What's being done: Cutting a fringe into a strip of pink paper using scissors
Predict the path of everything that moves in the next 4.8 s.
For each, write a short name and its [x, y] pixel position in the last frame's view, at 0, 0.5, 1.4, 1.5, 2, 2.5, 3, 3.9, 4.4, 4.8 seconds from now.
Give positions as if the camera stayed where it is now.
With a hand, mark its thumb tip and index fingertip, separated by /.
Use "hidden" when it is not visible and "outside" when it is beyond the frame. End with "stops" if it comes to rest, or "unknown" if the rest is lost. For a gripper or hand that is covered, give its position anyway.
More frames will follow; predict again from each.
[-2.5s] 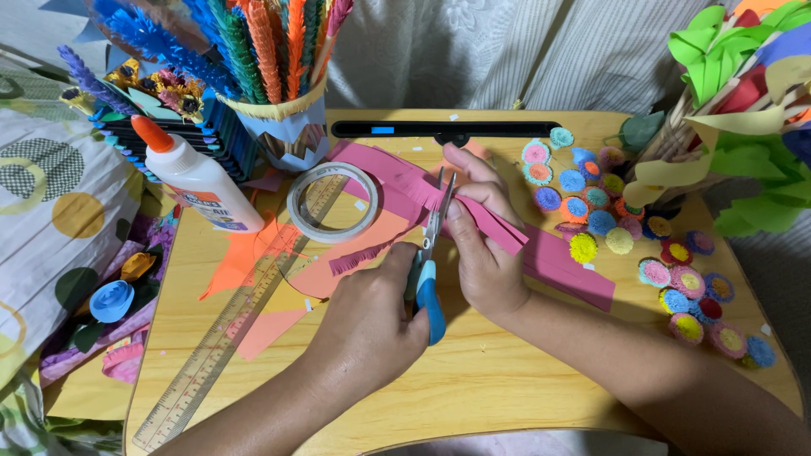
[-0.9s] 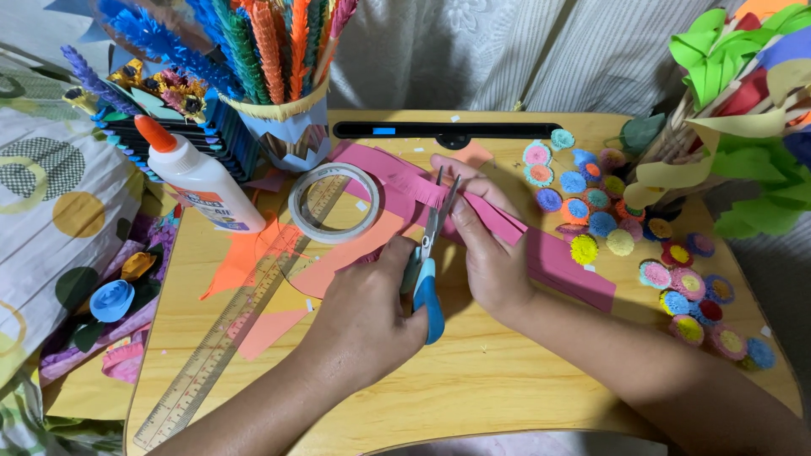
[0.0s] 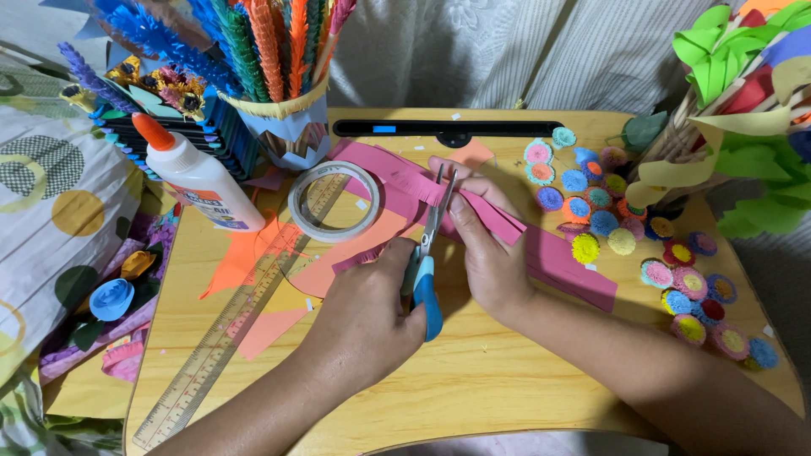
right hand: [454, 195]/[440, 187] [453, 197]/[438, 184] [454, 198]/[439, 188] [453, 199]/[438, 188] [454, 198]/[440, 192] [455, 197]/[443, 191] [454, 196]/[445, 196] [471, 191]/[454, 182] [459, 199]/[451, 201] [459, 197]/[453, 202]

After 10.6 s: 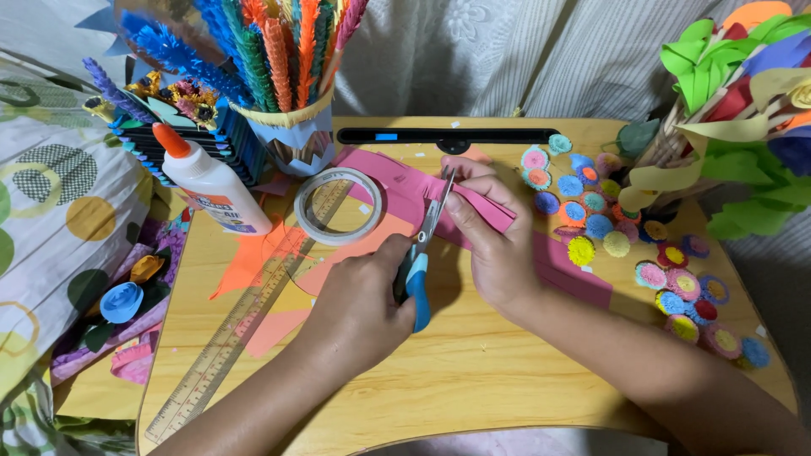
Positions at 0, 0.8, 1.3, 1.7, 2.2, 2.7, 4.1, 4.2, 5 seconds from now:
right hand: [446, 192]/[451, 198] [445, 196]/[447, 199] [443, 198]/[446, 199] [441, 200]/[445, 201] [441, 200]/[446, 203] [442, 200]/[447, 203] [445, 198]/[448, 199] [443, 199]/[449, 203] [433, 186]/[439, 187]

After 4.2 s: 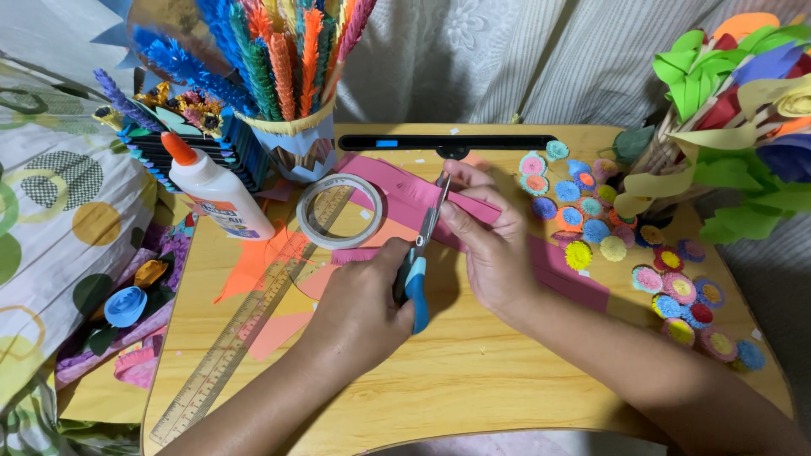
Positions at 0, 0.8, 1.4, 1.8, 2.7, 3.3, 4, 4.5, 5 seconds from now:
folded pink paper strip: [456, 201] [452, 200] [449, 198] [448, 198] [447, 197] [446, 196] stops
right hand: [442, 205]/[447, 208] [431, 191]/[438, 192] [427, 195]/[436, 194] [428, 194]/[438, 195] [434, 194]/[442, 197] [431, 193]/[440, 193] [427, 202]/[440, 204] [428, 205]/[441, 205] [436, 213]/[442, 190]

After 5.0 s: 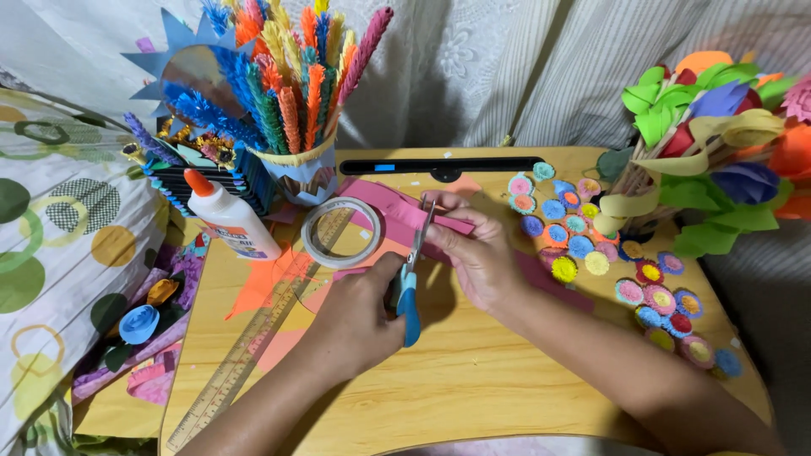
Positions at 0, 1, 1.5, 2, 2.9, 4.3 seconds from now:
right hand: [430, 233]/[435, 212] [423, 229]/[432, 229] stops

